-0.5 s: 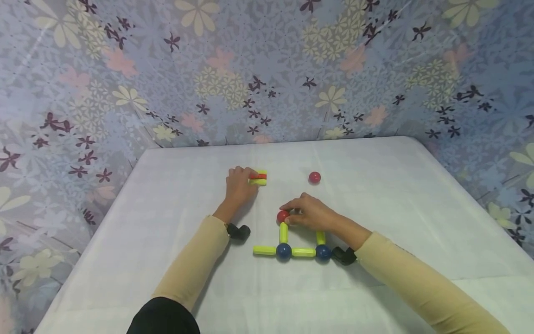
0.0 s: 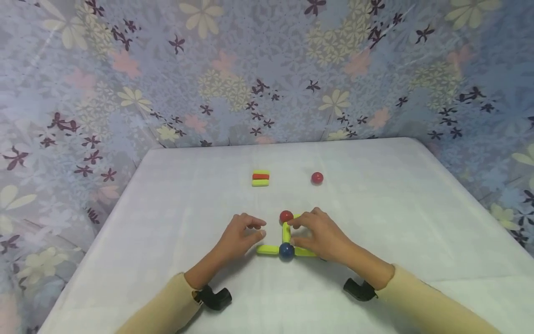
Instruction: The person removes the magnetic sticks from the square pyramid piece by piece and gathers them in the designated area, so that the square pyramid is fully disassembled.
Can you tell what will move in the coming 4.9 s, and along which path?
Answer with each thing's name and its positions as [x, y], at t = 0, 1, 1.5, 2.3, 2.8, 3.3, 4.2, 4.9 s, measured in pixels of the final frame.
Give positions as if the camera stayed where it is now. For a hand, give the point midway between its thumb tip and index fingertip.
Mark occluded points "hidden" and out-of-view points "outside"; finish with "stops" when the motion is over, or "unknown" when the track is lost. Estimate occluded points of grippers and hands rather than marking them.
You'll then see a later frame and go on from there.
yellow magnetic stick: [268, 250] [267, 253] [249, 213] [261, 185] stops
left hand: [272, 228] [276, 253] [258, 212] [268, 186] [268, 181] [267, 182] [300, 253] [300, 253]
right hand: [296, 233] [291, 252] [292, 252] [293, 253] [294, 252] [317, 251] stops

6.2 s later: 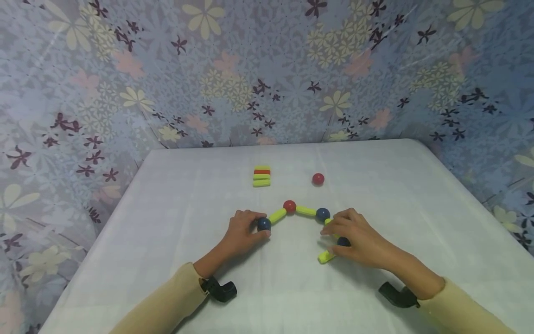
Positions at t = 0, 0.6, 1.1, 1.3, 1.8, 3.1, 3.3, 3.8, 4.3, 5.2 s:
yellow magnetic stick: [278, 216] [281, 219] [283, 223] [287, 225] [287, 227] [290, 228] [291, 228] [290, 229] [290, 229] [289, 224]
yellow magnetic stick: [306, 212] hidden hidden hidden hidden hidden hidden hidden hidden [317, 220]
yellow magnetic stick: [330, 224] [336, 224] [341, 224] [343, 224] stops
yellow magnetic stick: [328, 256] [331, 253] [336, 257] [342, 260] stops
blue magnetic ball: [264, 225] [268, 229] [266, 224] [270, 226] [270, 229] [295, 176] [297, 175] [297, 176] [297, 176] [300, 179]
red magnetic ball: [290, 207] [291, 210] [297, 221] [300, 222] [301, 223] [305, 224] stops
blue magnetic ball: [323, 215] [328, 210] [334, 216] [337, 216] [340, 216] [340, 216] [340, 216] [340, 216] hidden hidden
blue magnetic ball: [343, 243] hidden hidden hidden hidden hidden hidden hidden [361, 256] [361, 256]
left hand: [274, 224] [279, 228] [276, 223] [280, 225] [282, 229] [303, 175] [305, 175] [304, 175] [304, 174] [294, 222]
right hand: [330, 241] [291, 215] [295, 224] [296, 226] [297, 228] [300, 230] [300, 230] [305, 224] [311, 226] [311, 224]

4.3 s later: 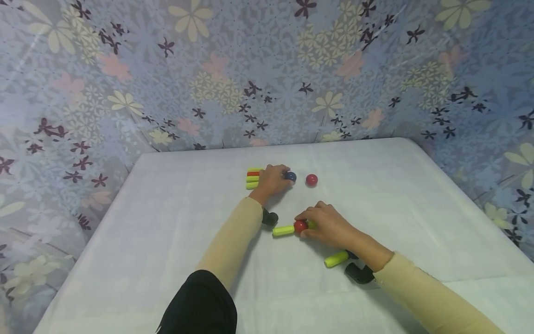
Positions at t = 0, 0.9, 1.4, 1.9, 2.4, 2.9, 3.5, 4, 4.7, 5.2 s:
yellow magnetic stick: [283, 231] [282, 226] [281, 225] [254, 213] [232, 179] stops
yellow magnetic stick: hidden [311, 222] [310, 221] [313, 224] [317, 229] [323, 230] [323, 230] [324, 230] [305, 237] [305, 238]
yellow magnetic stick: [339, 226] [339, 226] [339, 226] [339, 226] [339, 226] [339, 226] [339, 226] [351, 246] [331, 254] [330, 255]
yellow magnetic stick: [336, 260] [336, 260] [336, 260] [336, 260] [336, 260] [336, 260] [336, 260] [342, 267] [318, 277] [317, 278]
red magnetic ball: [300, 226] [300, 225] [299, 224] [302, 227] [304, 233] [306, 233] [306, 233] [306, 234] [286, 238] [284, 239]
blue magnetic ball: hidden hidden hidden hidden hidden hidden [341, 223] [339, 225] [320, 232] [318, 234]
blue magnetic ball: [353, 254] [353, 254] [353, 254] [353, 254] [353, 254] [353, 254] [353, 254] [358, 257] [337, 267] [335, 270]
left hand: [297, 175] [287, 225] [288, 227] [260, 212] [239, 180] [240, 177] [240, 177] [248, 184] [300, 239] [298, 240]
right hand: [304, 228] [305, 226] [304, 226] [307, 229] [310, 234] [313, 229] [343, 223] [334, 229] [315, 237] [312, 239]

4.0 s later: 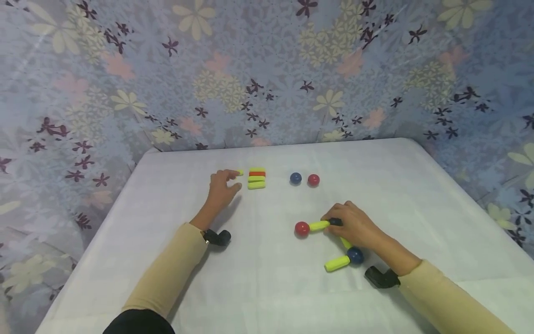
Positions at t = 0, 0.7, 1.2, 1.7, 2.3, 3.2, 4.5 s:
yellow magnetic stick: [320, 225] [300, 231] [300, 233] [305, 231] [306, 232] [306, 233] [299, 233]
yellow magnetic stick: [346, 242] [326, 249] [325, 251] [331, 250] [332, 250] [331, 251] hidden
yellow magnetic stick: [337, 263] [314, 272] [312, 273] [318, 270] [318, 271] [318, 272] [344, 272]
red magnetic ball: [302, 229] [282, 232] [281, 233] [258, 224] [271, 178] [284, 175] [283, 176]
blue magnetic ball: [335, 222] [316, 228] [314, 229] [321, 228] [321, 228] [323, 228] [316, 231]
blue magnetic ball: [355, 255] [333, 265] [332, 267] [338, 266] [338, 267] [338, 267] [352, 258]
left hand: [248, 180] [296, 234] [294, 235] [271, 223] [279, 178] [291, 173] [294, 235]
right hand: [330, 226] [311, 233] [308, 234] [314, 233] [314, 232] [318, 229] [320, 232]

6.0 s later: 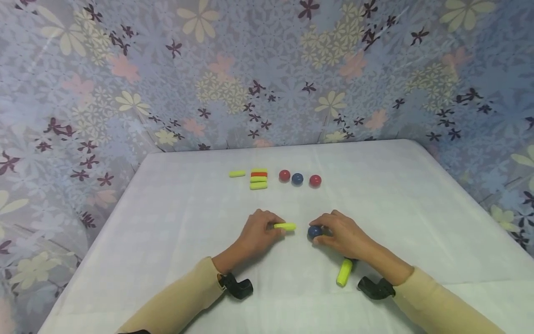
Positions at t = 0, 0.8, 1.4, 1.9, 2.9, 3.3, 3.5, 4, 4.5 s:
yellow magnetic stick: [285, 226] [233, 179] stops
yellow magnetic stick: hidden hidden [324, 240] [331, 245] [290, 230] [291, 229] [295, 230] stops
yellow magnetic stick: [344, 272] [344, 272] [344, 272] [345, 275] [313, 249] [314, 249] [318, 249] stops
blue magnetic ball: [315, 233] [313, 235] [313, 235] [313, 236] [272, 230] [273, 229] [266, 224] [283, 193] [290, 184]
blue magnetic ball: hidden hidden hidden [350, 251] [307, 226] [307, 227] [310, 227] stops
left hand: [291, 226] [240, 180] [241, 180] [241, 180] [284, 229] [285, 230] [277, 225] [291, 193] [298, 184]
right hand: [319, 233] [318, 236] [320, 235] [340, 248] [301, 231] [301, 231] [305, 231] stops

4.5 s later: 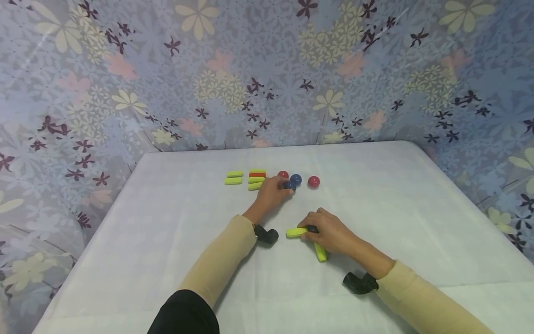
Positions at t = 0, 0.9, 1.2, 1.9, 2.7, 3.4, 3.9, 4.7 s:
yellow magnetic stick: [296, 232] [297, 233] [298, 232] [298, 232] [231, 187] stops
yellow magnetic stick: [320, 251] [319, 249] [320, 249] [321, 250] [320, 250] [320, 249] [314, 244] [300, 237]
blue magnetic ball: [312, 229] [314, 229] [315, 228] [316, 229] [313, 230] [315, 230] [324, 229] [317, 229]
left hand: [297, 185] [293, 188] [294, 221] [303, 232] [238, 187] [240, 185] [238, 185] [303, 238]
right hand: [306, 233] [318, 228] [318, 228] [319, 229] [318, 229] [318, 225] [325, 231] [317, 231]

